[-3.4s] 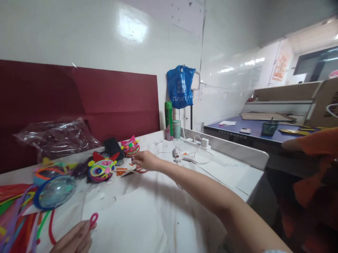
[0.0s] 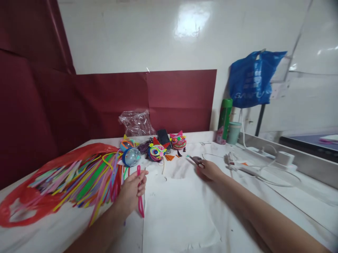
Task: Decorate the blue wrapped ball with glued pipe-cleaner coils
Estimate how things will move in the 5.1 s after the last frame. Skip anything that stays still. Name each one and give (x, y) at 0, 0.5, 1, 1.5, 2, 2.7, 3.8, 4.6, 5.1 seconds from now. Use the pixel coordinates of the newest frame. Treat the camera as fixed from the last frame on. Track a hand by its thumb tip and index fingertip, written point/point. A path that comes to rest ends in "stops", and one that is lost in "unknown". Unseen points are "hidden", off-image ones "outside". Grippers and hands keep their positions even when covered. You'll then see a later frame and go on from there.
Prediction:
pink pipe cleaner: (140, 193) (154, 208) (165, 181) (169, 194) (168, 195) (157, 213) (153, 225) (155, 215) (167, 202)
red-handled scissors: (196, 163) (202, 167) stops
short pink pipe cleaner piece: hidden hidden (149, 169) (134, 178) stops
left hand: (146, 175)/(145, 173) (166, 192)/(169, 200) (143, 176)/(145, 182) (166, 193)/(168, 201) (169, 195)/(168, 205) (167, 194)/(167, 201) (167, 203)/(165, 203) (166, 197)/(164, 200) (168, 205)/(167, 210)
right hand: (198, 165)/(196, 163) (169, 183)/(169, 187) (179, 169)/(182, 177) (170, 188)/(170, 192) (169, 187)/(170, 191) (170, 189)/(170, 191) (170, 201)/(170, 205) (167, 196)/(168, 196) (175, 202)/(172, 208)

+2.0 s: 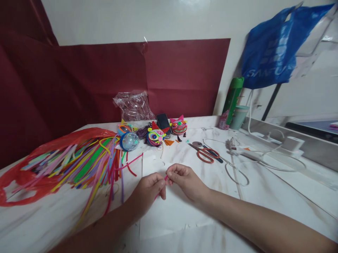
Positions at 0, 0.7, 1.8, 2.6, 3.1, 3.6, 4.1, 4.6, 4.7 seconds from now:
pink pipe cleaner: (165, 181) (153, 198) (149, 207) (151, 199) (163, 186) (158, 187) (164, 184) (162, 178) (163, 178)
left hand: (165, 180)/(165, 189) (164, 179)/(163, 186) (163, 188)/(161, 188) (163, 182)/(161, 185) (164, 190)/(164, 193) (165, 183)/(164, 189) (165, 185)/(163, 190) (162, 182)/(161, 186) (163, 181)/(161, 185)
right hand: (166, 173)/(167, 176) (167, 175)/(167, 176) (166, 186)/(167, 190) (163, 181)/(165, 181) (172, 187)/(169, 192) (165, 181)/(167, 184) (168, 184)/(167, 187) (165, 182)/(165, 182) (164, 181)/(165, 181)

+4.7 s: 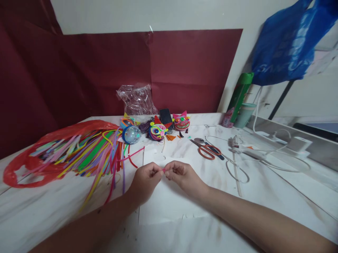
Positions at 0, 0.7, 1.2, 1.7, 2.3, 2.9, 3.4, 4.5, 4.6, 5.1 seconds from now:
pink pipe cleaner: (163, 170) (163, 172) (152, 166) (156, 167) (164, 169) (163, 171) (163, 174) (164, 182) (162, 179) (166, 178)
left hand: (163, 173)/(161, 177) (160, 173)/(162, 177) (163, 170)/(163, 174) (166, 177)/(168, 177) (164, 174)/(163, 178) (161, 173)/(162, 178) (162, 174)/(164, 179) (162, 184)/(164, 187) (161, 182)/(163, 185) (163, 181)/(166, 182)
right hand: (164, 172)/(165, 173) (168, 173)/(168, 176) (167, 168)/(170, 173) (174, 168)/(172, 171) (166, 171)/(166, 172) (169, 173)/(167, 176) (171, 174)/(169, 178) (169, 181)/(167, 185) stops

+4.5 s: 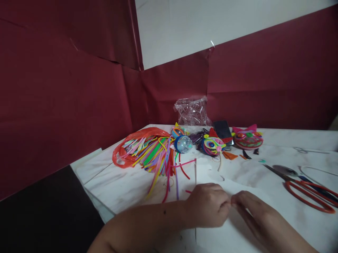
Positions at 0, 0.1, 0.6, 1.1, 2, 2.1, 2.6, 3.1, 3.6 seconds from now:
pink pipe cleaner: (228, 204) (226, 199) (231, 201) (228, 197) (227, 198) (228, 198) (228, 205) (228, 197) (226, 192)
left hand: (227, 205)/(229, 211) (225, 202)/(228, 207) (227, 202)/(230, 206) (225, 198)/(228, 202) (227, 201)/(229, 203) (227, 201)/(229, 203) (225, 207)/(228, 211) (228, 201)/(229, 203) (227, 194)/(224, 197)
right hand: (237, 206)/(233, 210) (235, 203)/(232, 206) (236, 204)/(235, 209) (233, 201)/(231, 203) (232, 199)/(233, 205) (234, 200)/(234, 206) (234, 205)/(233, 211) (233, 199)/(234, 205) (230, 193)/(231, 198)

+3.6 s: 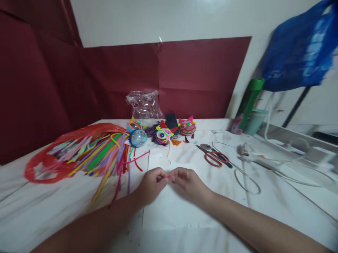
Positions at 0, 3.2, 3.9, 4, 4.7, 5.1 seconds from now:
pink pipe cleaner: (167, 177) (160, 185) (174, 167) stops
left hand: (168, 179)/(167, 181) (63, 162)/(72, 159) (172, 171)/(172, 172) (170, 171)/(170, 175) (168, 168)/(169, 173) (169, 171)/(169, 176)
right hand: (170, 177)/(171, 181) (170, 177)/(176, 184) (175, 167)/(177, 171) (174, 169)/(176, 173) (172, 172)/(172, 172) (173, 172)/(173, 173)

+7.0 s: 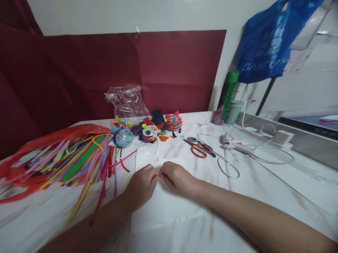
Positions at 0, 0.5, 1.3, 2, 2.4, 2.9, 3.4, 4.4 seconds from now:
pink pipe cleaner: (158, 176) (157, 169) (157, 169) (157, 179) (157, 170) (159, 175) (157, 170) (156, 170)
left hand: (155, 176)/(156, 183) (157, 172)/(157, 175) (152, 172)/(154, 176) (155, 178)/(155, 185) (154, 172)/(155, 176) (155, 176)/(157, 181) (154, 172)/(155, 177) (152, 172)/(154, 176)
right hand: (163, 176)/(161, 181) (162, 170)/(160, 174) (159, 173)/(156, 174) (164, 179)/(160, 181) (157, 172)/(157, 172) (165, 176)/(161, 179) (158, 171)/(158, 173) (157, 171)/(157, 173)

